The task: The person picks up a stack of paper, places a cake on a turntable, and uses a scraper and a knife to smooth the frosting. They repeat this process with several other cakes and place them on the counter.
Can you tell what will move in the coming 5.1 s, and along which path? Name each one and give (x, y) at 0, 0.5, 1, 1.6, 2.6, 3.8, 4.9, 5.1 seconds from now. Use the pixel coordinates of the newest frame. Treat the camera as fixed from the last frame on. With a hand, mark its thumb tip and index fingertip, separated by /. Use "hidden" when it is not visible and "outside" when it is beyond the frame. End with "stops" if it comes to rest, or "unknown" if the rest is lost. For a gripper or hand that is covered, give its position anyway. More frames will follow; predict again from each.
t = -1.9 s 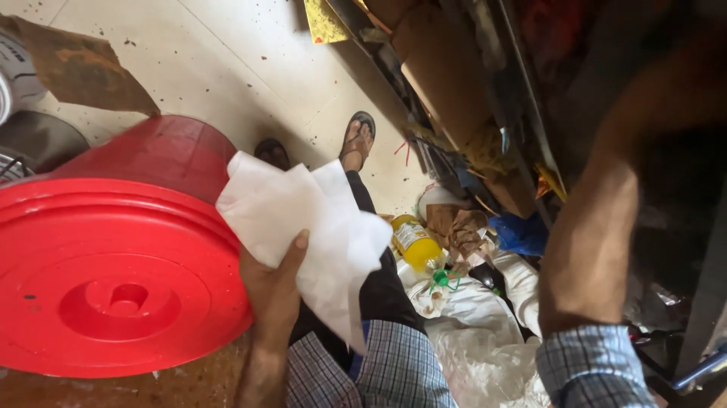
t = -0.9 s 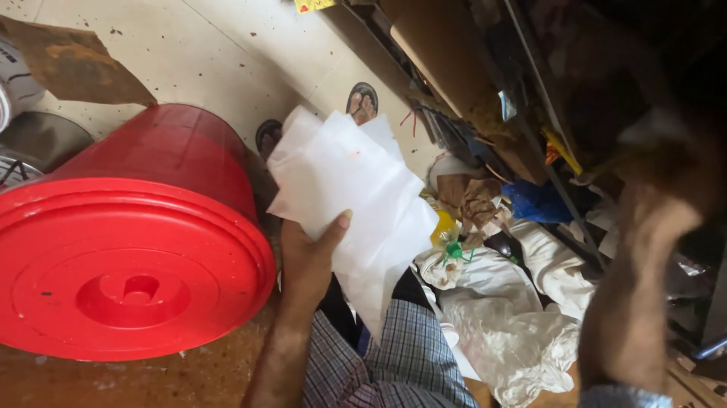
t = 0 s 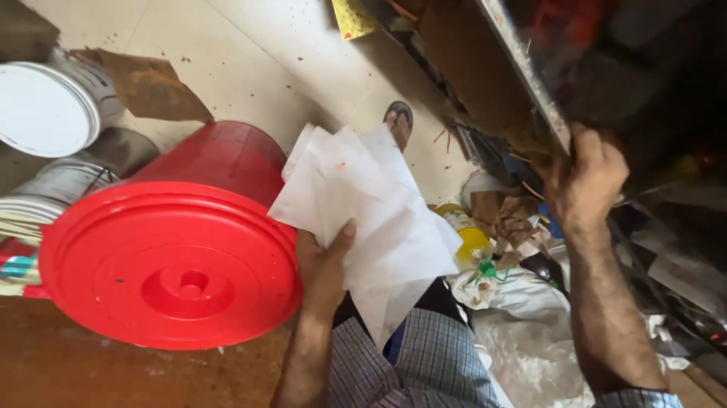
stack of white paper sheets: (366, 215) (411, 149) hidden hidden hidden hidden hidden hidden
black rectangular scraper: hidden hidden hidden hidden hidden outside (514, 239) (532, 225)
left hand: (353, 226)/(334, 198) (393, 145)/(362, 104) (439, 54)/(429, 38) (377, 149)/(389, 97) (391, 210)/(369, 113) (440, 218)/(385, 123) (445, 154)/(451, 102) (459, 111)/(466, 79)
right hand: (553, 142)/(570, 127) (444, 258)/(445, 244) (471, 249)/(472, 236) (676, 189)/(679, 170) outside outside (524, 243)/(533, 227) (555, 223)/(543, 215)

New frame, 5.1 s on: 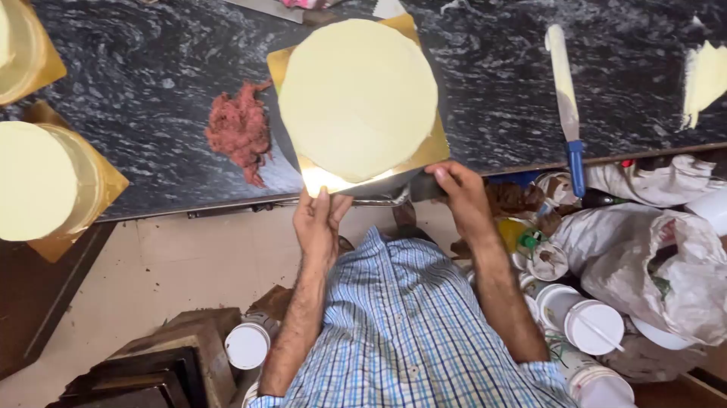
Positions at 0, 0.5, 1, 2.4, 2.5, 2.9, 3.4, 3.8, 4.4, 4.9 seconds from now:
yellow frosted cake on gold board: (358, 102) (353, 103) (349, 107) (350, 115) (350, 115) (355, 115) stops
dark grey round turntable: (354, 113) (356, 118) (347, 122) (355, 126) (355, 126) (358, 127) stops
black rectangular scraper: (427, 186) (426, 183) (487, 153) (450, 144) (451, 143) (454, 143) (456, 144) (458, 148) (455, 152) (454, 154)
left hand: (320, 193)/(321, 178) (312, 189)/(316, 176) (375, 221)/(356, 196) (373, 257)/(374, 207) (356, 249)/(348, 203) (368, 254)/(361, 205) (363, 252)/(352, 204) (340, 234)/(312, 194) (354, 243)/(327, 201) (353, 243)/(329, 198)
right hand: (437, 173)/(428, 176) (433, 162)/(427, 166) (485, 160)/(505, 130) (454, 161)/(450, 148) (455, 161)/(451, 147) (458, 164)/(454, 148) (459, 164)/(455, 148) (460, 168)/(457, 151) (459, 178)/(459, 155) (458, 180)/(459, 158)

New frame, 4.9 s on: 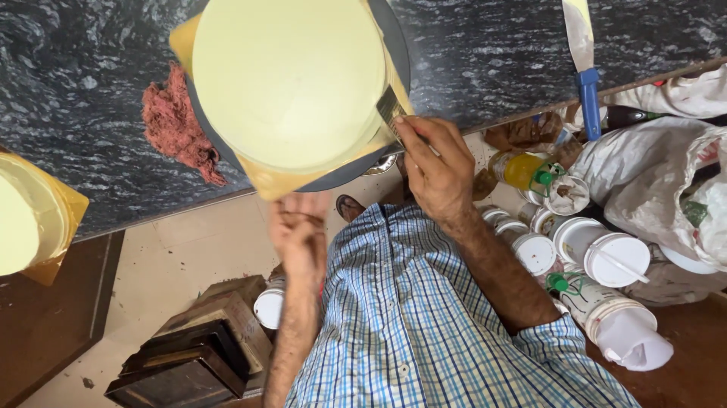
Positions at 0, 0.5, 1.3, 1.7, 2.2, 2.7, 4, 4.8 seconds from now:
yellow frosted cake on gold board: (290, 77) (285, 77) (289, 84) (289, 65) (315, 21) (273, 82) (240, 103) (249, 107)
dark grey round turntable: (299, 91) (296, 90) (297, 96) (297, 80) (315, 31) (278, 78) (271, 117) (277, 119)
black rectangular scraper: (392, 113) (386, 118) (391, 127) (436, 114) (470, 54) outside hidden hidden
white triangular comb scraper: hidden hidden hidden hidden outside outside (356, 93) (373, 104)
left hand: (316, 224)/(283, 179) (314, 223)/(282, 179) (315, 225)/(293, 191) (313, 218)/(302, 190) (268, 128)/(279, 115) (233, 167)/(249, 154) (307, 213)/(306, 201) (305, 236)/(276, 194)
right hand: (407, 141)/(399, 118) (402, 146)/(395, 122) (408, 149)/(401, 127) (465, 123)/(464, 107) (479, 55)/(480, 49) outside (383, 140)/(382, 120) (394, 148)/(396, 128)

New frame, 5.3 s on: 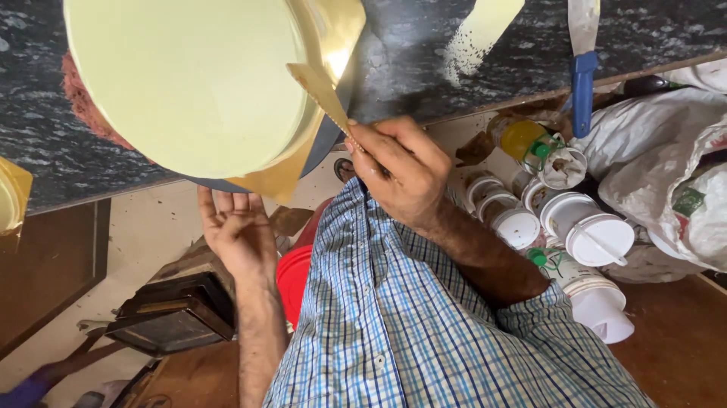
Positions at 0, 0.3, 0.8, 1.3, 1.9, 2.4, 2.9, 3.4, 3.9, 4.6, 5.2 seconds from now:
yellow frosted cake on gold board: (191, 68) (194, 67) (207, 31) outside (237, 52) (211, 36) (213, 40) (209, 26) (210, 25) (211, 20) (195, 45)
dark grey round turntable: (231, 86) (232, 83) (225, 44) (228, 2) (237, 43) (219, 37) (223, 52) (220, 41) (224, 39) (221, 34) (224, 57)
black rectangular scraper: hidden hidden hidden hidden outside outside (315, 20) (322, 13) (336, 21) outside outside
white triangular comb scraper: (320, 94) (318, 98) outside (393, 33) outside outside outside outside outside outside hidden
left hand: (267, 214)/(231, 173) (297, 224)/(265, 165) (228, 181)/(213, 152) (170, 106)/(184, 88) (191, 143)/(203, 133) (103, 100)/(114, 83) (197, 159)/(204, 142) (243, 192)/(195, 149) (255, 193)/(214, 148) (177, 147)/(198, 130) (128, 138)/(160, 123)
right hand: (355, 140)/(353, 120) (352, 145)/(351, 125) (465, 36)/(465, 23) (445, 57)/(434, 40) outside outside (331, 10)/(338, 4) (337, 7)/(347, 4) (348, 16)/(360, 13) outside (334, 39)/(344, 31)

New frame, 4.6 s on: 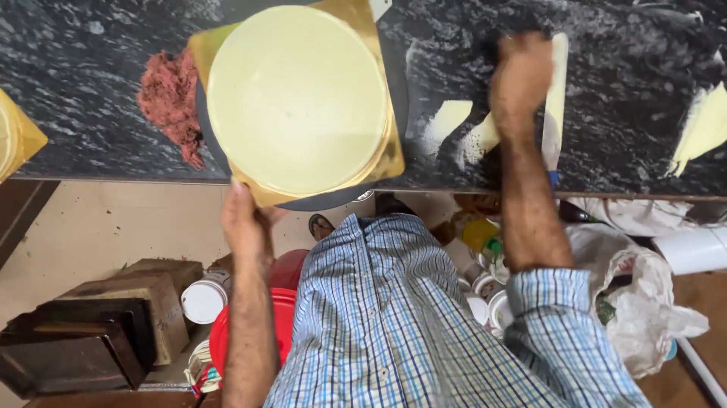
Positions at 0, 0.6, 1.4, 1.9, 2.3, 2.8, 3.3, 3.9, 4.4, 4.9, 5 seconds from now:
yellow frosted cake on gold board: (299, 100) (274, 111) (281, 107) (293, 112) (278, 117) (271, 119) (267, 119) stops
dark grey round turntable: (302, 111) (292, 124) (301, 122) (308, 126) (296, 132) (292, 135) (288, 135) stops
black rectangular scraper: (505, 48) (397, 118) (393, 144) (450, 153) (429, 145) (444, 152) (420, 139) (429, 150) (431, 149) (387, 139) (410, 127)
left hand: (235, 184)/(253, 174) (196, 166)/(218, 159) (346, 268)/(343, 215) (291, 245)/(280, 206) (257, 239)/(240, 201) (259, 240)/(241, 200) (271, 243)/(252, 201) (275, 244)/(258, 204) (277, 242)/(260, 203) (280, 242)/(261, 202) (277, 243)/(254, 203)
right hand: (504, 53)/(503, 48) (402, 142)/(410, 140) (393, 164)/(400, 146) (446, 181)/(449, 165) (442, 162)/(449, 163) (426, 164)/(433, 153) (418, 160)/(425, 151) (405, 162)/(411, 153) (405, 162)/(413, 152) (404, 163)/(410, 154) (416, 157)/(423, 147)

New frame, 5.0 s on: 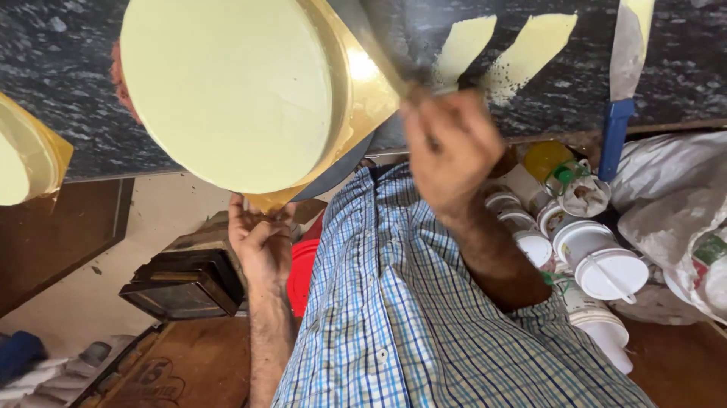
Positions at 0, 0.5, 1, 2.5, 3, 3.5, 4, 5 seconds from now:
black rectangular scraper: (392, 70) (395, 73) (400, 74) (422, 98) (414, 100) (359, 96) (427, 95) (394, 63)
right hand: (406, 111)/(413, 95) (402, 113)/(408, 105) (406, 113)/(412, 105) (393, 121)/(397, 108) (391, 124)/(396, 113) (397, 120)/(403, 121) (403, 112)/(409, 103) (404, 107)/(409, 100)

